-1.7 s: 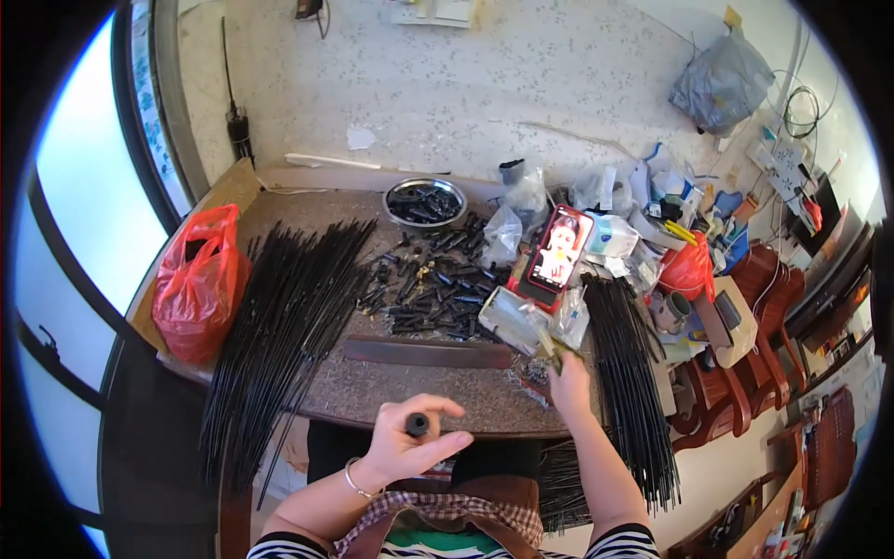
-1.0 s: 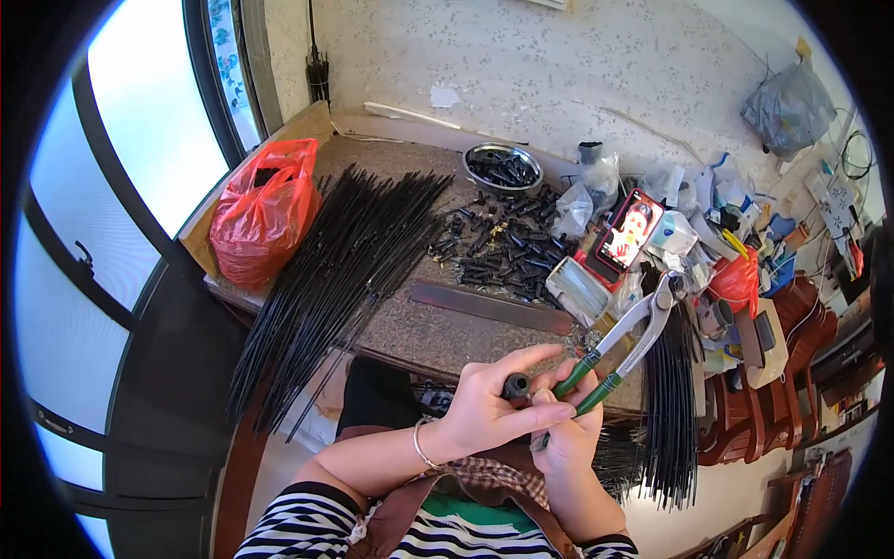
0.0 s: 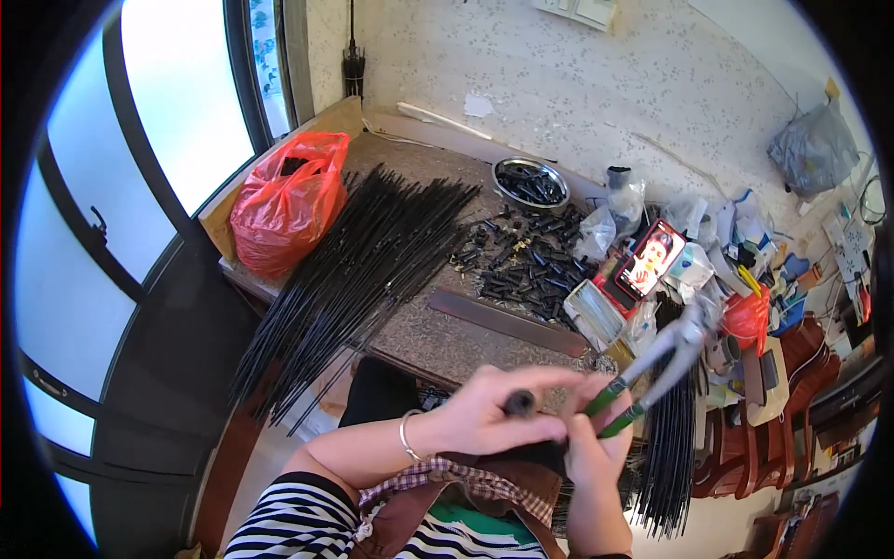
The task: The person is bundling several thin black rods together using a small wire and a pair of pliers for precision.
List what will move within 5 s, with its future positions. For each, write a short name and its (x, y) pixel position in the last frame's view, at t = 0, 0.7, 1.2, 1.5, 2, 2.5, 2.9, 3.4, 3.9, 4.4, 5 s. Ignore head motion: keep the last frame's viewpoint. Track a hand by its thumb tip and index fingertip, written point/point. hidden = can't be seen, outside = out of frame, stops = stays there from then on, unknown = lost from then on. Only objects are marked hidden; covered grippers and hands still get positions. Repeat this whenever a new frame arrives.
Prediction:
green-handled pliers: (645, 373) (541, 435) (521, 426) (540, 392) (551, 374) (562, 378) stops
black rod bundle with fitted cap: (520, 405) (491, 370) (477, 363) (477, 355) (454, 373) hidden hidden hidden hidden hidden hidden
bunch of thin black rods: hidden hidden hidden hidden hidden hidden hidden (367, 278) (378, 212) (529, 136) (541, 246)
left hand: (563, 439)/(578, 364) (542, 397)/(531, 377) (542, 393)/(529, 368) (533, 377)/(532, 347) (498, 402)/(509, 364) (479, 260)/(523, 219) (404, 315)/(397, 311) (388, 302)/(385, 301) (401, 235)/(378, 243) (551, 194)/(542, 198) (562, 269)/(576, 270)
right hand: (573, 431)/(595, 416) (556, 492)/(546, 461) (525, 472)/(532, 425) (555, 447)/(556, 438) (545, 413)/(569, 400) (589, 453)/(615, 410) (721, 431)/(731, 421) (711, 404)/(713, 411) (553, 412)/(553, 399) (581, 414)/(577, 401) (531, 392)/(527, 365)

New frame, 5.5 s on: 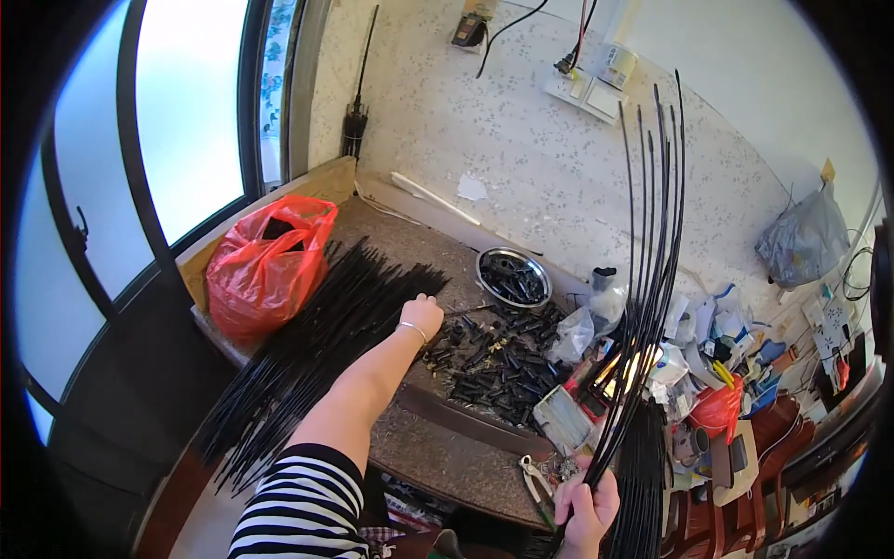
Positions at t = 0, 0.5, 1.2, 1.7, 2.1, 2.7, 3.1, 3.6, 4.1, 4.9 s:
bunch of thin black rods: (636, 363) (545, 393) (561, 416) (515, 354) (424, 279) (383, 283) (485, 348) (497, 449) (480, 446) (471, 454)
left hand: (442, 330)/(439, 330) (417, 286)/(415, 287) (421, 509)/(428, 494) (535, 400)/(552, 377) (439, 237)/(453, 242) (418, 262)/(426, 250) (518, 402)/(523, 394) (471, 523)/(487, 517) (461, 515)/(495, 474) (456, 528)/(484, 527)
right hand: (589, 493)/(589, 467) (535, 491)/(540, 484) (548, 475)/(544, 474) (455, 524)/(464, 497) (492, 521)/(487, 521) (516, 502)/(505, 503) (486, 506)/(478, 507) (555, 404)/(507, 414) (576, 472)/(508, 493) (516, 430)/(498, 430)

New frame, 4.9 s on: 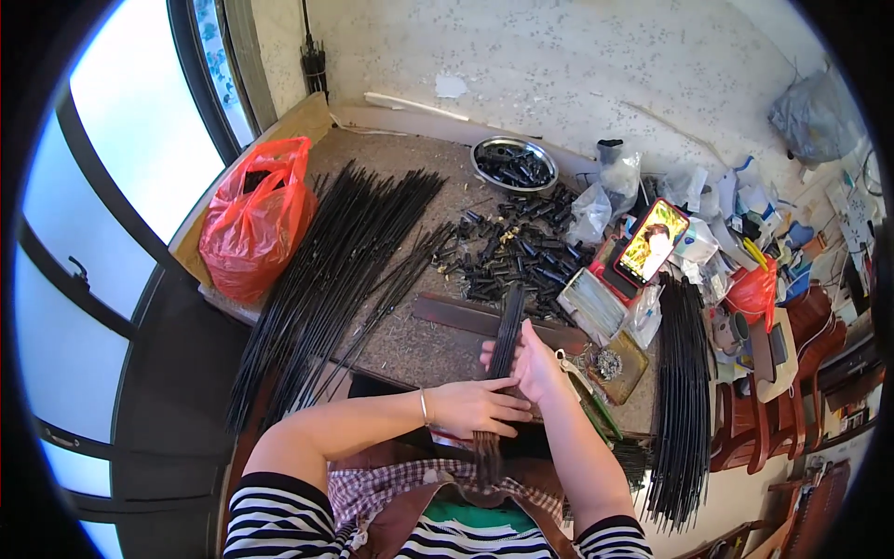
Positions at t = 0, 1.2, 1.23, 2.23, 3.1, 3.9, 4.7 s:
bunch of thin black rods: (500, 366) (505, 348) (505, 348) (507, 346) (495, 392) (474, 412) (472, 418)
left hand: (499, 449)/(527, 443) (544, 450)/(565, 435) (543, 449)/(564, 435) (558, 409)/(566, 393) (504, 435)/(526, 379) (470, 462)/(497, 416) (469, 461)/(496, 419)
right hand: (542, 332)/(525, 336) (612, 341)/(617, 339) (611, 342)/(616, 341) (591, 416)/(584, 402) (520, 502)/(494, 488) (545, 351)/(542, 347) (541, 350)/(534, 343)

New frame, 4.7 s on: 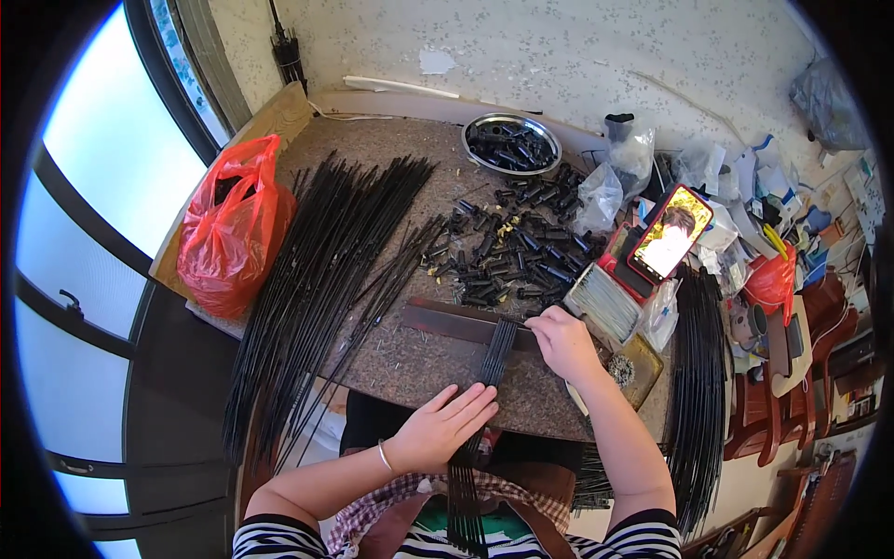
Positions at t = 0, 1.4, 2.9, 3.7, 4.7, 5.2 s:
right hand: (546, 345)/(539, 337) (613, 329)/(617, 323) (570, 353)/(562, 347) (572, 349)/(567, 343) (562, 338)/(553, 331) (576, 341)/(565, 337)

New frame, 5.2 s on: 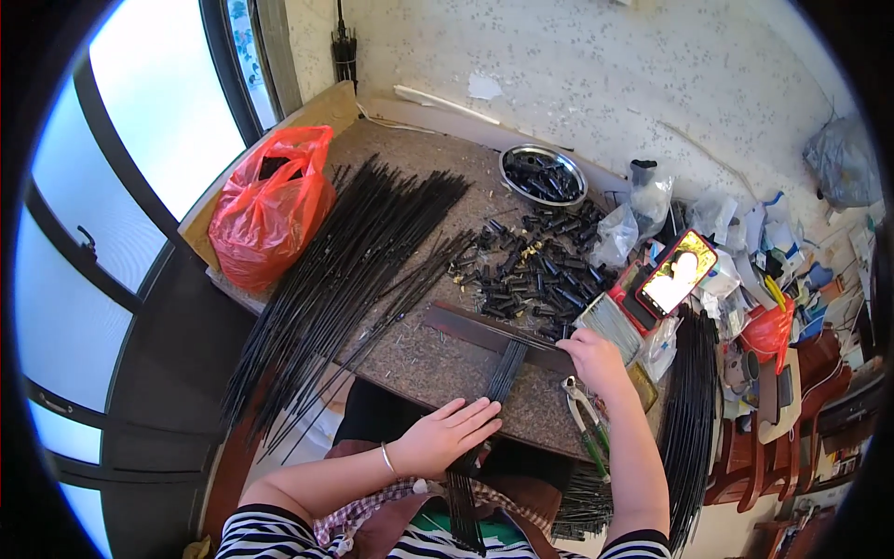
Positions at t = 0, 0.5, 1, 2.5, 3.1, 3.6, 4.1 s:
bunch of thin black rods: (478, 433) (482, 422) (482, 428) (619, 385) (531, 416) (491, 465) (482, 474)
thin metal wire: (535, 341) (526, 332) (510, 330) hidden hidden (537, 404) (540, 395)
left hand: (463, 474)/(504, 437) (463, 468)/(510, 428) (470, 477)/(510, 431) (536, 456)/(571, 448) (523, 480)/(554, 466) (517, 281)/(523, 276) (510, 303)/(509, 303)
right hand: (579, 366)/(570, 361) (574, 350)/(567, 346) (550, 352)/(544, 347) (704, 378)/(678, 367) (536, 430)/(521, 422) (538, 422)/(525, 418) (541, 413)/(535, 409)

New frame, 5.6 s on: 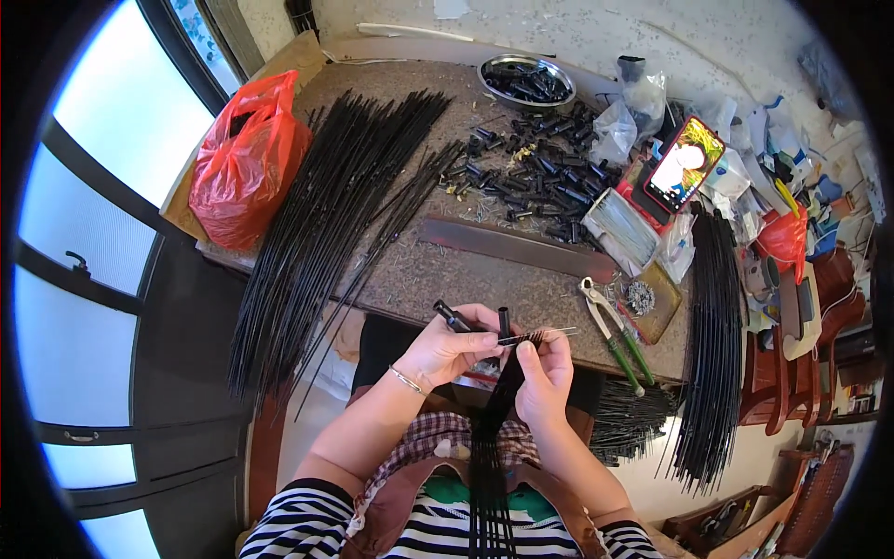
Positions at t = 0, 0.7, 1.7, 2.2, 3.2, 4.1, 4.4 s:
thin metal wire: (542, 335) (533, 329) (508, 330) (510, 332) (525, 333) (526, 326) (510, 331)
long black plastic sleeve: (453, 317) (459, 331) (448, 318) (449, 318) (516, 292) (510, 292) (491, 298)
left hand: (503, 351)/(502, 339) (510, 359)/(512, 334) (492, 358)/(488, 348) (490, 363)/(488, 353) (523, 336)/(535, 308) (528, 333)/(497, 316) (513, 334)/(498, 322)
right hand: (533, 359)/(546, 349) (529, 355)/(541, 344) (511, 357)/(494, 355) (510, 362)/(493, 354) (522, 361)/(522, 368) (524, 354)/(520, 359) (509, 362)/(512, 367)

